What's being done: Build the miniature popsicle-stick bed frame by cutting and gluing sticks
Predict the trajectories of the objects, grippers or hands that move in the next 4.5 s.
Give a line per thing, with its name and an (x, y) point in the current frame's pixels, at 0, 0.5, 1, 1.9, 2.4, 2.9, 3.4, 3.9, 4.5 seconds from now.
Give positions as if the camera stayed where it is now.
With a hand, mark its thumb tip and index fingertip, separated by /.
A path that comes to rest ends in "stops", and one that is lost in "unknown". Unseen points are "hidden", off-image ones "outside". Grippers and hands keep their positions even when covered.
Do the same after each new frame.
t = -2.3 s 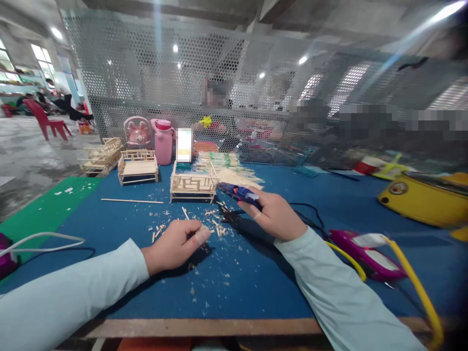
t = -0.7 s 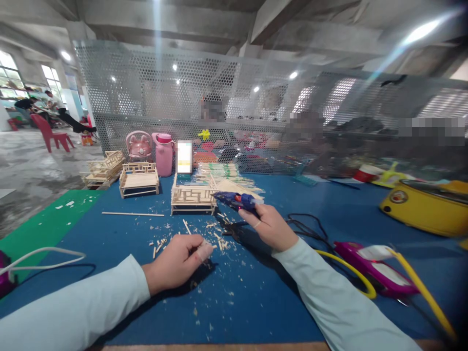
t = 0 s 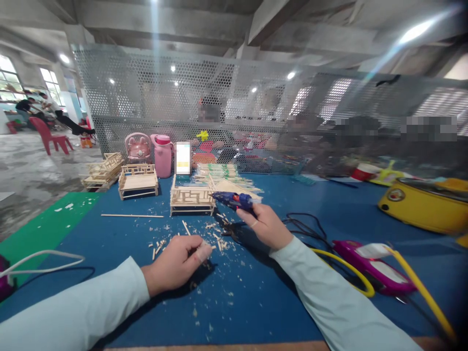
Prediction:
blue hot glue gun: (235, 201) (236, 200) (242, 198) (252, 195) stops
short wooden stick piece: hidden hidden hidden (214, 203) (213, 193) (208, 191) (208, 191) (209, 191) (215, 194)
left hand: (210, 247)/(194, 261) (209, 247)/(195, 262) (208, 247)/(197, 263) (211, 202)/(203, 216) (207, 182)/(205, 192) (199, 191)/(205, 182) (198, 192)/(204, 185) (199, 192)/(204, 185) (206, 196)/(217, 177)
right hand: (237, 209)/(232, 205) (238, 209)/(233, 204) (244, 206)/(243, 211) (222, 205)/(223, 204) (221, 196)/(221, 199) (215, 197)/(217, 201) (216, 200)/(215, 200) (217, 200)/(214, 197) (219, 210)/(217, 201)

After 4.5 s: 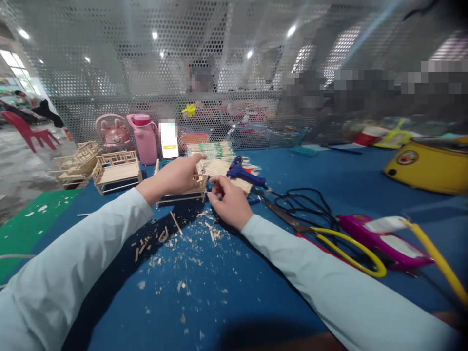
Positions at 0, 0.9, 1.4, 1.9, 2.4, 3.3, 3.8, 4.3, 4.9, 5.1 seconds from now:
miniature stick bed frame: (184, 193) (184, 193) (184, 193) (184, 193) (184, 193) (181, 186) (181, 193) (180, 192) (182, 191) (182, 181)
left hand: (196, 181)/(206, 157) (189, 189)/(197, 167) (194, 180)/(203, 165) (198, 186)/(204, 160) (196, 180)/(205, 159) (163, 183)/(165, 176) (164, 203)/(166, 206) (143, 178)/(144, 183) (160, 195)/(158, 188) (160, 189)/(158, 183)

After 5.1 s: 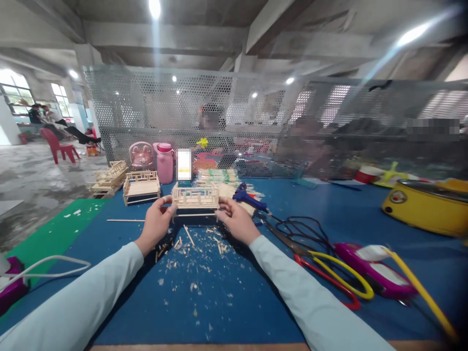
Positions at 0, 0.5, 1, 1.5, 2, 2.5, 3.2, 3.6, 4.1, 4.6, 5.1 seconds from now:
short wooden stick piece: hidden hidden hidden hidden hidden hidden (212, 233) (205, 221) (209, 221) (211, 198) (210, 199)
left hand: (177, 204)/(174, 200) (177, 203)/(173, 192) (174, 206)/(172, 200) (175, 209)/(173, 201) (174, 210)/(172, 197) (168, 206)/(167, 193) (180, 215)/(185, 216) (203, 225)/(208, 225) (209, 216)/(208, 225) (199, 195)/(212, 182) (204, 198)/(214, 188)
right hand: (216, 212)/(214, 200) (215, 210)/(214, 201) (225, 204)/(225, 201) (231, 197)/(232, 208) (231, 200)/(233, 209) (225, 222)/(224, 222) (216, 236)/(220, 239) (208, 224)/(209, 218) (212, 223)/(211, 227) (211, 203)/(211, 209) (211, 202)/(209, 207)

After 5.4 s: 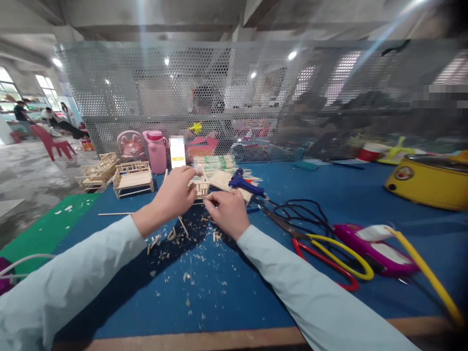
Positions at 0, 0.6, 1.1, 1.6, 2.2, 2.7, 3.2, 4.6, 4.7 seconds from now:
blue-handled cutting pliers: (227, 222) (227, 222) (227, 222) (227, 222) (237, 196) (228, 200) (222, 212) (216, 221) (216, 221)
short wooden stick piece: (204, 198) (196, 206) (180, 210) (184, 212) (189, 211) (193, 211) stops
left hand: (194, 185)/(203, 177) (195, 208)/(197, 212) (184, 205)/(183, 213) (191, 213)/(190, 209) (193, 212)/(193, 222) (222, 236)/(219, 245) (193, 214)/(192, 227) stops
right hand: (207, 197)/(207, 204) (198, 208)/(199, 214) (247, 187)/(247, 189) (234, 211)/(241, 217) (237, 205)/(243, 209) (221, 229)/(211, 209) (223, 228)/(211, 205) (222, 235)/(203, 212) (222, 234)/(203, 213)

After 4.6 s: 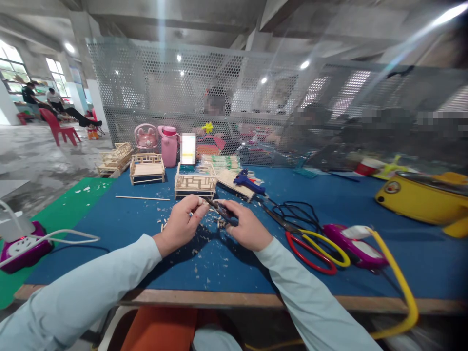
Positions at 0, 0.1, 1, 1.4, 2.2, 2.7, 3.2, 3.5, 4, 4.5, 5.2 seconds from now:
blue-handled cutting pliers: (223, 212) (223, 212) (224, 213) (229, 209) (222, 214) (219, 219) (221, 218) (242, 197) (243, 215) (245, 239) (245, 239)
short wooden stick piece: (207, 202) (207, 202) (208, 203) (208, 204) (206, 208) (206, 211) (208, 206) (208, 210) (207, 198) (261, 239) (214, 181)
left hand: (206, 204)/(201, 214) (206, 205)/(202, 215) (207, 207)/(204, 216) (207, 207)/(208, 205) (211, 212)/(203, 221) (208, 211)/(197, 227) (209, 206)/(200, 224) (208, 211)/(199, 227) (192, 193)/(200, 221) (204, 193)/(204, 200) (206, 181)/(217, 169)
right hand: (227, 224)/(212, 203) (227, 223)/(212, 204) (226, 223)/(213, 205) (231, 221)/(218, 201) (229, 226)/(213, 209) (225, 230)/(210, 214) (223, 228)/(210, 218) (236, 210)/(231, 204) (216, 206)/(210, 202) (260, 236)/(259, 240) (216, 184)/(217, 190)

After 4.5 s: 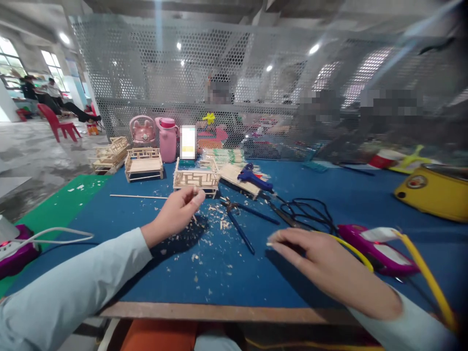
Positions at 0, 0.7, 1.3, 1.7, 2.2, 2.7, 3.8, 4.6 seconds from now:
large scissors with red and yellow handles: (296, 225) (296, 225) (296, 225) (296, 225) (296, 225) (296, 225) (296, 225) (311, 246)
short wooden stick piece: (269, 243) (216, 177) (217, 174) (217, 174) (219, 175) (217, 174) (219, 216) (214, 211)
left hand: (204, 192)/(204, 198) (207, 177)/(219, 164) (217, 178)/(221, 167) (216, 178)/(221, 166) (216, 177)/(223, 164) (215, 178)/(223, 164) (222, 221)/(213, 231) (218, 209)/(213, 219)
right hand: (268, 239)/(266, 244) (217, 181)/(219, 187) (218, 184)/(222, 185) (220, 187)/(220, 186) (220, 187)/(222, 185) (218, 181)/(213, 176) (221, 221)/(220, 220) (299, 251)/(299, 228)

